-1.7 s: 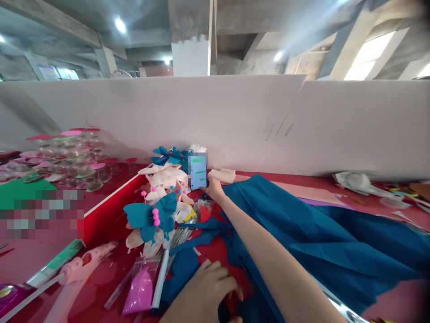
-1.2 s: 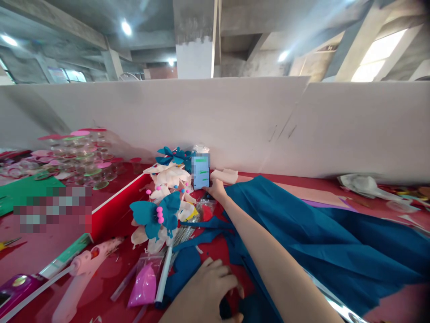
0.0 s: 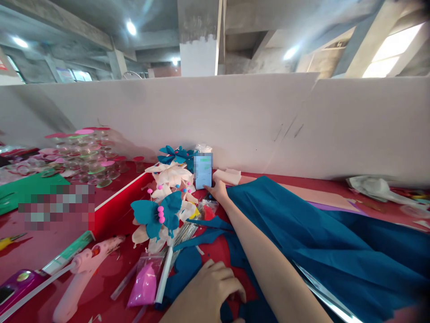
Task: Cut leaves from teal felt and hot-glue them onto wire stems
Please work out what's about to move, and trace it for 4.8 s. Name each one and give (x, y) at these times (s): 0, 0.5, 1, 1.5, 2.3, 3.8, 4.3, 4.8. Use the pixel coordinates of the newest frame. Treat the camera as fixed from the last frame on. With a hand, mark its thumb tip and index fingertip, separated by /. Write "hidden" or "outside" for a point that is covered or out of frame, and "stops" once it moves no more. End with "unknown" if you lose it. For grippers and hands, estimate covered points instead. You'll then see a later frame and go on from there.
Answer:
left hand: outside/(244, 305) outside/(242, 303) (249, 320)/(241, 305) (246, 315)/(241, 303) (243, 306)/(240, 304) (243, 301)/(249, 307) unknown

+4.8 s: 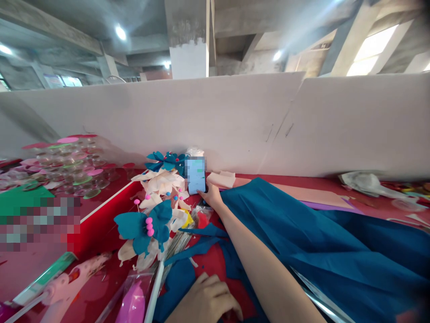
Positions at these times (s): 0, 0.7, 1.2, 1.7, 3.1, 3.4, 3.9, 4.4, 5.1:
left hand: outside/(239, 309) outside outside outside outside outside outside (239, 322)/(240, 322) unknown
right hand: (198, 192)/(201, 184) (232, 221)/(223, 217) (242, 257)/(230, 242) (242, 258)/(231, 243) (242, 258)/(230, 244) (238, 246)/(231, 243) (216, 195)/(212, 195) (203, 185)/(203, 177) (197, 179)/(200, 174)

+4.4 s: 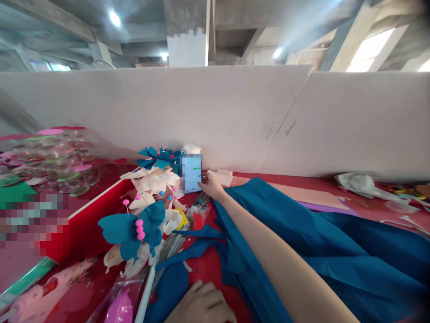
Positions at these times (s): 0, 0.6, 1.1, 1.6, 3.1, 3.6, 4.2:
right hand: (198, 183)/(199, 175) (192, 177)/(196, 172) (201, 186)/(197, 176) (197, 189)/(197, 182) (196, 184)/(198, 175) (199, 179)/(198, 175) (194, 189)/(198, 179)

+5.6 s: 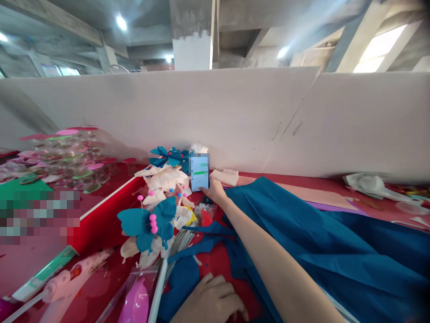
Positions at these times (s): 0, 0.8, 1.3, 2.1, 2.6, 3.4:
left hand: (242, 318)/(244, 317) (244, 317)/(245, 311) (243, 319)/(246, 310) outside outside (176, 278)/(179, 269)
right hand: (201, 188)/(204, 179) (208, 185)/(208, 175) (208, 176)/(206, 179) (252, 268)/(239, 268) outside outside

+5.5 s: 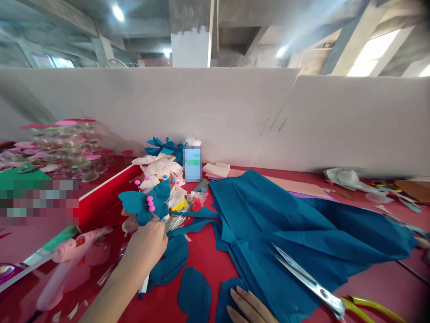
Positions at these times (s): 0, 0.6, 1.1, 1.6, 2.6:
thin wire stem: hidden hidden (211, 203) (384, 288) outside
left hand: (160, 231)/(160, 236) (162, 230)/(162, 233) (184, 224)/(185, 228) (245, 304)/(241, 312) outside

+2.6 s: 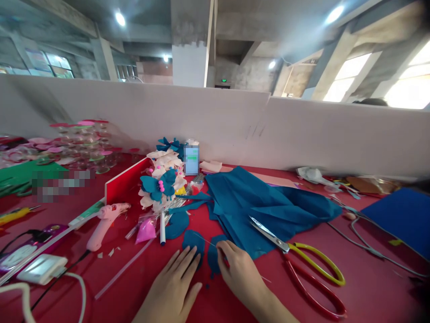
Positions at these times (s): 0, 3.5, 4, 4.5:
thin wire stem: (233, 257) (261, 317) (251, 305) hidden
right hand: (221, 251)/(213, 251) (254, 308)/(239, 299) (253, 302)/(239, 295) (239, 242)/(237, 248)

